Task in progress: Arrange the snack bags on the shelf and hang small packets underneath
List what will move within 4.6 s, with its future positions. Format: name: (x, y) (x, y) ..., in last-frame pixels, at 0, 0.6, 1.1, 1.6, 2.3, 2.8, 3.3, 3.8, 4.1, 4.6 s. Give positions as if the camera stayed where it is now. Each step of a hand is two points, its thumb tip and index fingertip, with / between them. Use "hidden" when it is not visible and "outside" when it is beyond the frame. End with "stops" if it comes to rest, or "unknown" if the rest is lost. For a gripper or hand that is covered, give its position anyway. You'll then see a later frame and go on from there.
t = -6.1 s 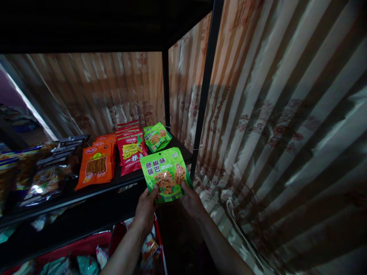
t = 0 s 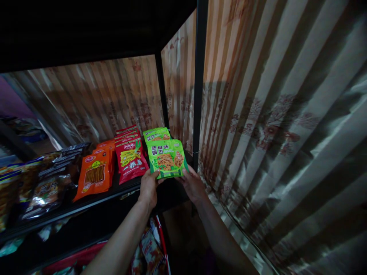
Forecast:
green rice cracker bag: (167, 159) (155, 142) (160, 141) (162, 145) stops
left hand: (159, 171)/(160, 167) (148, 158)/(147, 155) (153, 153)/(151, 150) (155, 155)/(155, 153) (157, 157)/(157, 156) (158, 158)/(158, 156) (158, 158)/(157, 156) stops
right hand: (184, 169)/(182, 162) (181, 159)/(182, 152) (179, 155)/(181, 146) (173, 157)/(176, 148) (175, 155)/(178, 148) (176, 156)/(178, 150) (175, 158)/(174, 152) stops

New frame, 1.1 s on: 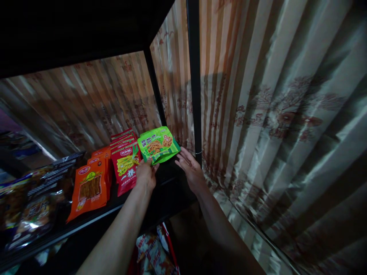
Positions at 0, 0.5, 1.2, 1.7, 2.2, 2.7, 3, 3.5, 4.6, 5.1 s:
green rice cracker bag: (158, 145) (160, 150) stops
left hand: (151, 160)/(149, 157) (154, 161)/(153, 159) (156, 163)/(156, 162) (157, 164)/(157, 162) (157, 164)/(156, 162) (157, 165)/(156, 164) stops
right hand: (180, 160)/(181, 149) (173, 162)/(176, 151) (176, 160)/(178, 151) (177, 161)/(178, 153) (176, 163)/(175, 155) (178, 162)/(175, 156) (178, 162)/(175, 156) (177, 162)/(175, 156) (173, 164)/(173, 154) (168, 166)/(168, 156)

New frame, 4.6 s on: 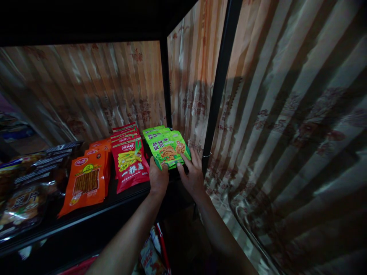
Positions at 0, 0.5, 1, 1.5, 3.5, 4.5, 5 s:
right hand: (180, 164)/(180, 154) (174, 165)/(175, 155) (172, 163)/(176, 153) stops

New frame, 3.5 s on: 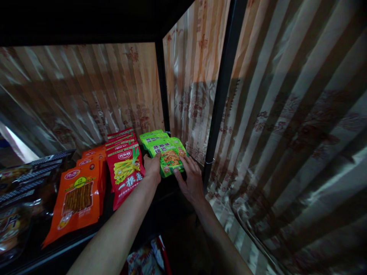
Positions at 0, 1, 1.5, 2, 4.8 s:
left hand: (160, 153)/(153, 152) (158, 154)/(156, 155) (158, 149)/(158, 151) (159, 147)/(159, 147) (163, 157)/(164, 154)

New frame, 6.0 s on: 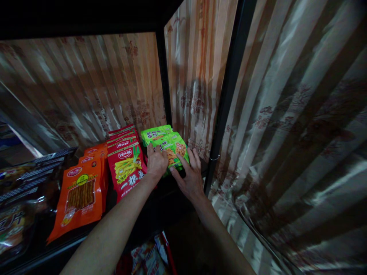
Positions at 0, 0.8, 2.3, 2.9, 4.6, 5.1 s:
left hand: (164, 153)/(163, 148) (159, 152)/(157, 143) (157, 141)/(156, 140) (152, 142)/(148, 140) unknown
right hand: (173, 169)/(177, 155) (174, 167)/(180, 154) (177, 163)/(179, 154) (177, 162)/(179, 154) (192, 161)/(185, 157) (191, 160)/(185, 156)

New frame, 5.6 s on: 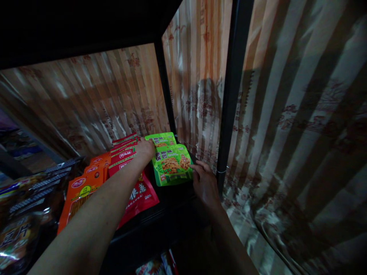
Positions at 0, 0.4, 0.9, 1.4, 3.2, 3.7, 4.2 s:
green rice cracker bag: (173, 164) (171, 166) (169, 166) (169, 163) (172, 164) (170, 163) (171, 153)
right hand: (196, 171)/(188, 166) (184, 169)/(187, 165) (175, 176)/(185, 162) (175, 174)/(182, 161) (180, 172)/(183, 160) (184, 170)/(186, 158) (197, 154)/(190, 152)

